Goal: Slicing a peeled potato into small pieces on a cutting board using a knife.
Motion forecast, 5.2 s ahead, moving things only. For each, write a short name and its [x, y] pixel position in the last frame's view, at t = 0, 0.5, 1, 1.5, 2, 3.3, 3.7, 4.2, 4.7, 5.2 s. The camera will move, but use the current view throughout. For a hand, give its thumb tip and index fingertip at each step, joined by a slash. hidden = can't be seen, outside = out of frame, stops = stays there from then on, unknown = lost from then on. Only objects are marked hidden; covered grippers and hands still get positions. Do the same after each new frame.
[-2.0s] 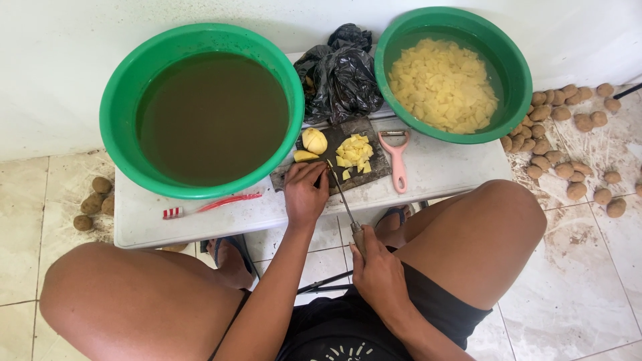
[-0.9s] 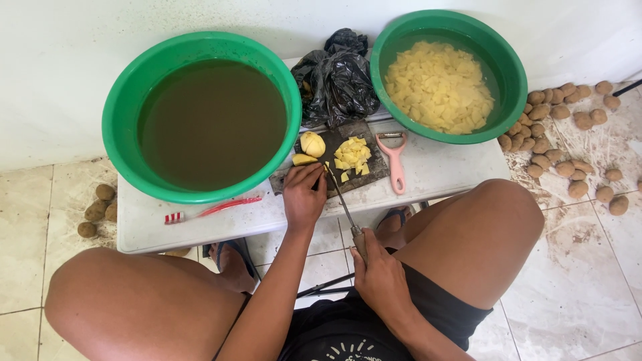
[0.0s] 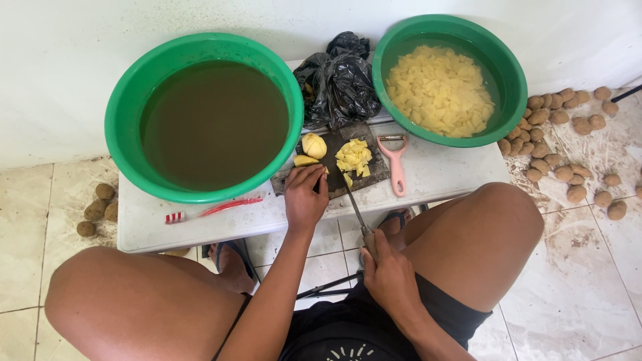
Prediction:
kitchen knife: [359, 216] [349, 214] [349, 214] [351, 215] [349, 215] [396, 214] [400, 205] [353, 211] [352, 215] [359, 218]
left hand: [322, 175]/[325, 168] [322, 174]/[325, 167] [323, 174]/[325, 169] [322, 174]/[324, 169] [322, 174]/[324, 169] [366, 183]/[365, 180] [339, 174]/[335, 158] [325, 176]/[326, 173] stops
right hand: [364, 252]/[373, 231] [355, 253]/[364, 230] [356, 253]/[365, 230] [359, 255]/[366, 233] [355, 253]/[363, 233] [406, 240]/[405, 213] [413, 242]/[418, 214] [359, 249]/[368, 223] [359, 251]/[367, 226] [367, 251]/[373, 227]

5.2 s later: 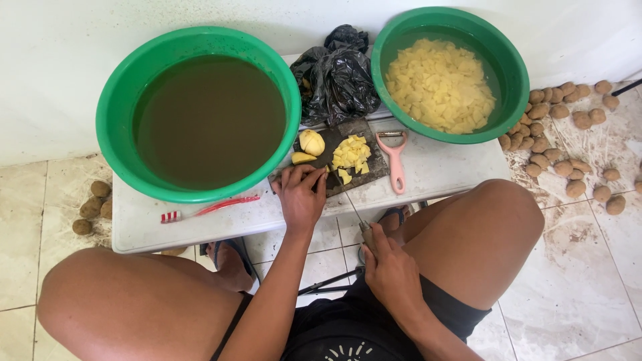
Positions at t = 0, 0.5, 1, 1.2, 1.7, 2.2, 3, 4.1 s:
kitchen knife: [358, 217] [352, 216] [357, 219] [357, 218] [351, 217] [358, 217] [354, 214] [402, 203]
left hand: [324, 173]/[324, 171] [322, 174]/[324, 172] [324, 173]/[324, 171] [324, 174]/[325, 171] [321, 175]/[323, 172] [322, 176]/[323, 173] [319, 175]/[321, 173] [370, 181]/[373, 171]
right hand: [366, 250]/[372, 225] [360, 251]/[366, 227] [366, 256]/[372, 232] [365, 257]/[372, 233] [359, 254]/[365, 230] [365, 253]/[372, 229] [362, 254]/[370, 228] [416, 231]/[409, 206]

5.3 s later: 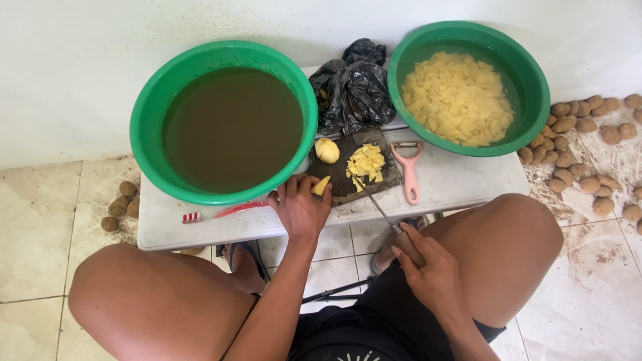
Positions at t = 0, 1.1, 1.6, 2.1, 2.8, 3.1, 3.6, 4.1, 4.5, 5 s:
kitchen knife: [389, 222] [372, 216] [373, 215] [375, 216] [358, 213] [356, 216] [351, 214] [361, 228] [359, 220] [353, 218]
left hand: [326, 184]/[316, 184] [326, 197]/[328, 178] [329, 197]/[330, 179] [312, 192]/[313, 175] [332, 182]/[336, 178] stops
right hand: [398, 251]/[403, 223] [384, 248]/[390, 224] [380, 245]/[387, 230] [384, 245]/[388, 245] [365, 252]/[373, 227] [361, 256]/[371, 232] [356, 252]/[364, 229] [366, 265]/[376, 241] [367, 263]/[375, 236] [359, 256]/[366, 234]

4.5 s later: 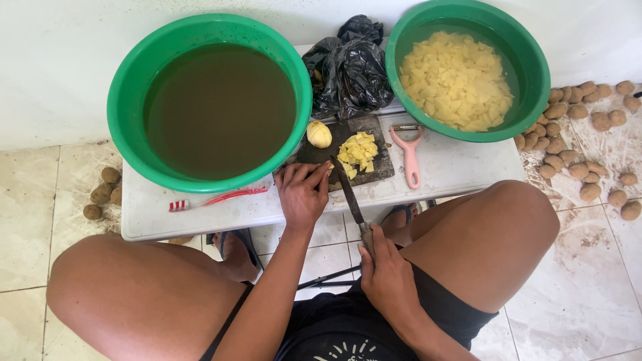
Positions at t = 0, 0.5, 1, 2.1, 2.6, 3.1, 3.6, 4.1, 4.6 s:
right hand: [363, 251]/[371, 224] [355, 245]/[362, 222] [364, 253]/[372, 228] [350, 240]/[360, 218] [371, 250]/[378, 225] [363, 252]/[371, 226] [355, 246]/[362, 222] [367, 255]/[374, 230] [363, 254]/[372, 228]

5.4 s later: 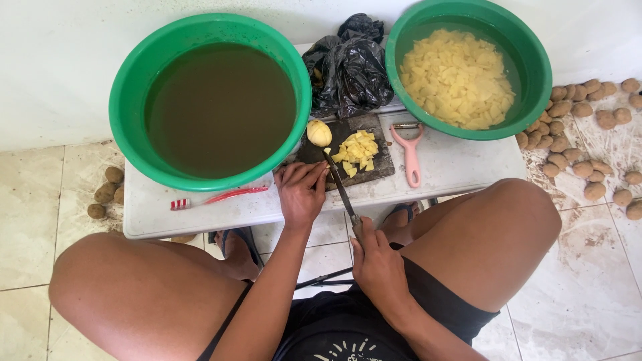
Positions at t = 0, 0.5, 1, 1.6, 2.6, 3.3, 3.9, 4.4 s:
kitchen knife: [348, 204] [356, 206] [383, 201] [411, 202] [347, 197] [344, 202] [343, 206] [355, 206]
left hand: [326, 169]/[326, 164] [323, 170]/[324, 165] [350, 185]/[349, 172] [380, 175]/[379, 168] [321, 171]/[323, 166] stops
right hand: [354, 242]/[361, 218] [363, 243]/[372, 218] [394, 227]/[389, 201] [429, 223]/[420, 201] [355, 238]/[362, 213] [354, 242]/[359, 219] [350, 236]/[355, 211] [364, 245]/[370, 220]

